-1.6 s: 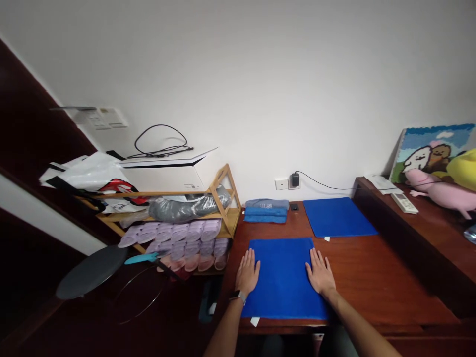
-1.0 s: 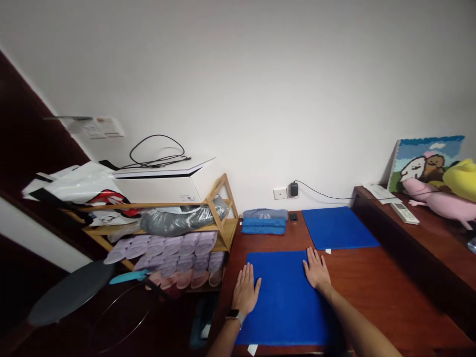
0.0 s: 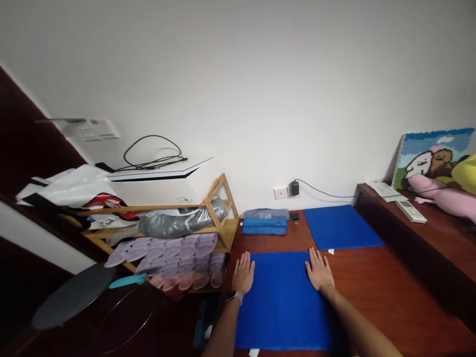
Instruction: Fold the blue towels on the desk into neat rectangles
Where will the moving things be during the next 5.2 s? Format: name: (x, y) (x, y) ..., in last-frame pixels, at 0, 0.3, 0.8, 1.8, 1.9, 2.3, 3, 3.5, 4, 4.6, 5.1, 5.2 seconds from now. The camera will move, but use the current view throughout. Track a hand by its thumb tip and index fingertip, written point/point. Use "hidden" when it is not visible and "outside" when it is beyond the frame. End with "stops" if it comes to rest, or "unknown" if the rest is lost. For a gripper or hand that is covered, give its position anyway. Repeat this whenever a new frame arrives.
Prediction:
dark blue towel: (283, 297) (283, 297) (283, 297) outside outside (350, 205) (341, 223) (343, 231) stops
light blue towel: (266, 226) (266, 226) (266, 226) (266, 226) (266, 226) (266, 226) (266, 226) (266, 226) (262, 227) (273, 258) outside outside
left hand: (251, 262)/(248, 251) (242, 278)/(242, 263) outside/(249, 340) (284, 328)/(287, 321) (290, 316)/(291, 311) (312, 200)/(315, 198) (317, 253)/(321, 246) (250, 283)/(255, 272) (249, 286)/(255, 273) (259, 273)/(249, 255) (265, 303)/(271, 279) (276, 311)/(286, 293)
right hand: (307, 261)/(310, 249) (307, 261)/(310, 249) outside/(325, 339) outside/(456, 316) outside/(450, 305) (397, 189)/(391, 187) (385, 251)/(378, 239) (313, 287)/(302, 279) (284, 239)/(279, 234) (274, 207)/(259, 197) (355, 233)/(358, 206) (351, 301)/(354, 264)

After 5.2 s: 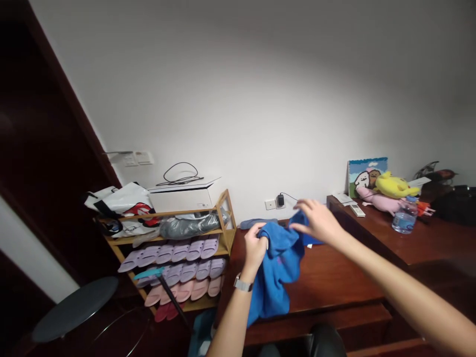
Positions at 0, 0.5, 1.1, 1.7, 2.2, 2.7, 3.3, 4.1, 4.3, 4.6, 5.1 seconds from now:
light blue towel: (275, 266) (278, 286) (281, 293) (289, 303) (295, 295) (300, 307) (309, 314) (285, 310) (278, 303) (284, 296) (297, 317)
left hand: (264, 234)/(268, 227) (280, 246)/(280, 233) (283, 257)/(292, 257) (286, 256)/(291, 263) (291, 265)/(293, 269) (287, 270)/(286, 270) (297, 271)/(292, 271) (251, 277)/(250, 277) (227, 260)/(228, 266) (201, 262)/(203, 260) (207, 279)/(212, 278)
right hand: (292, 222)/(294, 211) (293, 248)/(293, 250) (299, 260)/(290, 247) (295, 286)/(292, 267) (301, 265)/(296, 266) (299, 266)/(299, 267) (293, 271)/(291, 270) (304, 329)/(311, 317) (320, 318)/(328, 311) (356, 311)/(362, 310) (376, 283)/(381, 289)

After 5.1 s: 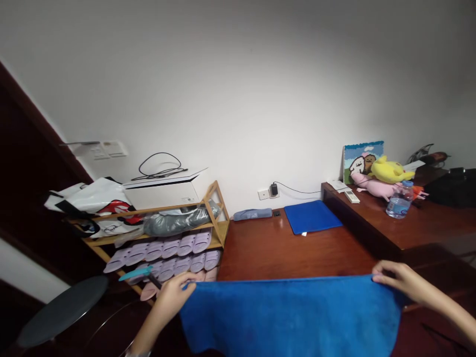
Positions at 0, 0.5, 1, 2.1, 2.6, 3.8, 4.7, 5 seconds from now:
light blue towel: (290, 316) (276, 231) (284, 265) (287, 266) stops
left hand: (192, 281)/(199, 280) (200, 243)/(204, 233) (218, 305)/(227, 295) (234, 262)/(235, 254) (235, 261)/(232, 252) (241, 258)/(239, 249) (239, 259)/(235, 250) (239, 259)/(235, 251)
right hand: (371, 274)/(375, 279) (347, 223)/(345, 224) (349, 275)/(346, 276) (329, 261)/(326, 252) (268, 254)/(267, 244) (256, 254)/(257, 245) (330, 242)/(333, 236) (284, 244)/(284, 235)

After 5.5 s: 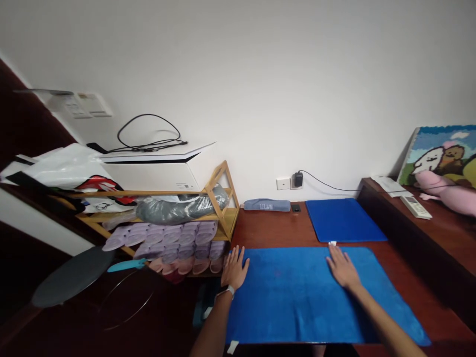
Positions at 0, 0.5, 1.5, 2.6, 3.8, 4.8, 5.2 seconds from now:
left hand: (247, 259)/(243, 246) (248, 258)/(245, 246) (245, 292)/(244, 274) (247, 260)/(245, 248) stops
right hand: (328, 258)/(330, 246) (363, 257)/(366, 248) (389, 304)/(384, 280) (349, 258)/(351, 247) (325, 258)/(326, 246) (261, 265)/(262, 250) (350, 258)/(352, 247)

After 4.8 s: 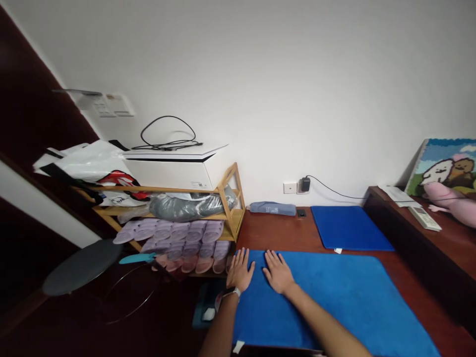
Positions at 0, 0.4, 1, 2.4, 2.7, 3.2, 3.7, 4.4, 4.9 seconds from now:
light blue towel: (320, 299) (320, 299) (320, 299) (300, 299) (291, 297) (270, 303) (267, 304) (271, 303) (332, 300)
left hand: (252, 262)/(248, 249) (252, 261)/(248, 248) (252, 259)/(249, 246) (387, 342)/(388, 344) (271, 331)/(269, 324) (216, 343)/(220, 342) (213, 345)/(214, 341) (217, 317)/(213, 306) (263, 255)/(255, 240)
right hand: (267, 267)/(268, 252) (356, 266)/(358, 254) (375, 264)/(373, 255) (342, 235)/(341, 239) (273, 231)/(270, 233) (239, 257)/(236, 259) (238, 255)/(235, 255) (316, 256)/(313, 247) (420, 255)/(393, 236)

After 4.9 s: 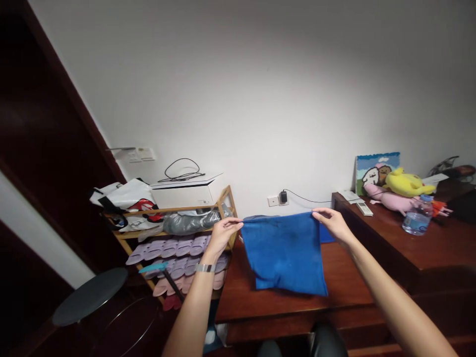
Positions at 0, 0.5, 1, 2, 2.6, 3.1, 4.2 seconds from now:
light blue towel: (285, 252) (285, 242) (283, 243) (282, 242) (283, 246) (281, 278) (279, 270)
left hand: (242, 223)/(239, 221) (246, 222)/(242, 216) (246, 214)/(242, 210) (242, 216)/(237, 213) (240, 230)/(235, 228) (242, 234)/(238, 233) (274, 292)/(274, 275)
right hand: (313, 213)/(312, 211) (323, 216)/(323, 212) (320, 210)/(320, 207) (322, 212)/(323, 212) (326, 223)/(328, 222) (309, 226)/(310, 226) (291, 281)/(294, 269)

